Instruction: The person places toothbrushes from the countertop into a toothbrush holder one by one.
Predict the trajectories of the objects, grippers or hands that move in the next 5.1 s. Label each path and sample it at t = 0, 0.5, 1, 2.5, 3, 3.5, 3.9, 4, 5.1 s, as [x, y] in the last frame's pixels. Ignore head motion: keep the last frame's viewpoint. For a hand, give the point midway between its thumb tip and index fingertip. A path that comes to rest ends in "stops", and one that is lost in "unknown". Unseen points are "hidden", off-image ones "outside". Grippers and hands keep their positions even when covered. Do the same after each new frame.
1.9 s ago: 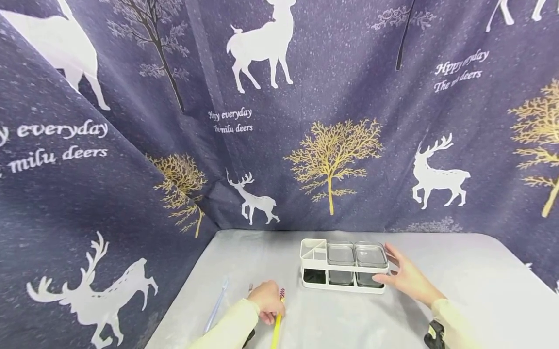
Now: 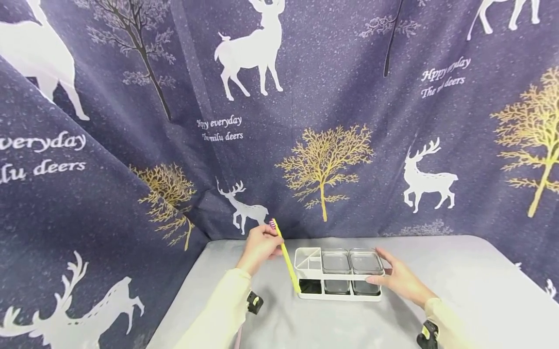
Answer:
yellow toothbrush: [286, 257] [295, 238] [301, 239] [306, 246] [308, 252] [311, 259] stops
left hand: [279, 239] [287, 224] [291, 224] [300, 236] [301, 242] [304, 249] [305, 252] [305, 252] [275, 246]

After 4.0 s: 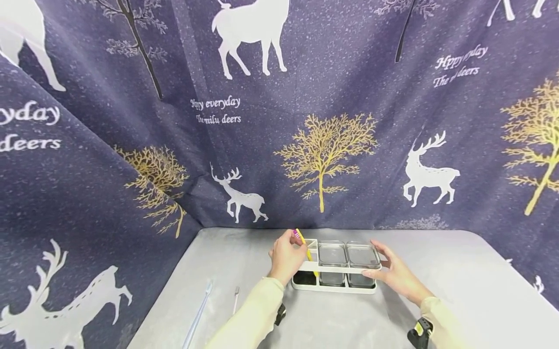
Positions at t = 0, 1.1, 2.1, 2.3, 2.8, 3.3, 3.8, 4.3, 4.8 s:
pale pink toothbrush: [234, 308] [234, 308] [234, 308] [234, 308] [238, 327] [242, 314] [250, 290] [262, 265] [273, 242]
left hand: [302, 245] [271, 238] [232, 300] [231, 304] [233, 308] [237, 297] [246, 272] [253, 251] [262, 233]

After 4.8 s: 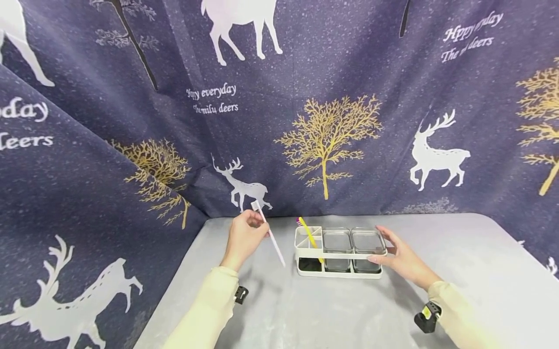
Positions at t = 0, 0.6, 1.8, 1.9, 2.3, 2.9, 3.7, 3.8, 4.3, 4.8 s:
pale pink toothbrush: [270, 234] [281, 219] [301, 226] [302, 227] [305, 234] [309, 243] stops
left hand: [264, 224] [273, 214] [298, 223] [299, 224] [302, 230] [305, 239] [305, 242] [305, 243] [288, 243] [245, 244]

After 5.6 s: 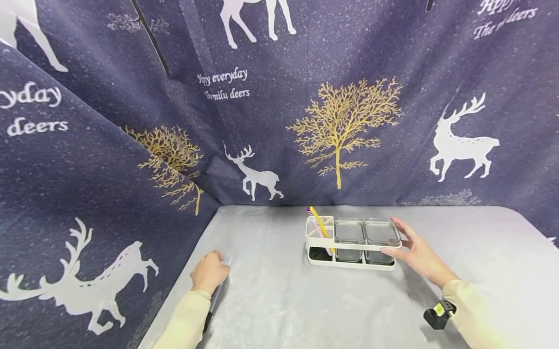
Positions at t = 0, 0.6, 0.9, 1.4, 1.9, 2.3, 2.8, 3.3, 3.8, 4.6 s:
light blue toothbrush: [216, 294] [218, 292] [219, 291] [224, 285] [230, 278] [242, 264] [256, 248] [266, 231] [275, 218] [298, 210]
left hand: [220, 267] [220, 277] [222, 276] [230, 266] [234, 256] [238, 245] [249, 232] [257, 218] [262, 206] [284, 202]

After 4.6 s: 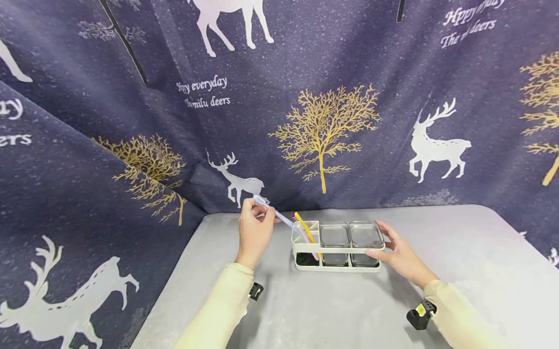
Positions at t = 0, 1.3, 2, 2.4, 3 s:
light blue toothbrush: [280, 216] [303, 225] [308, 230] [309, 232] [308, 234]
left hand: [268, 208] [294, 217] [304, 222] [305, 227] [306, 230]

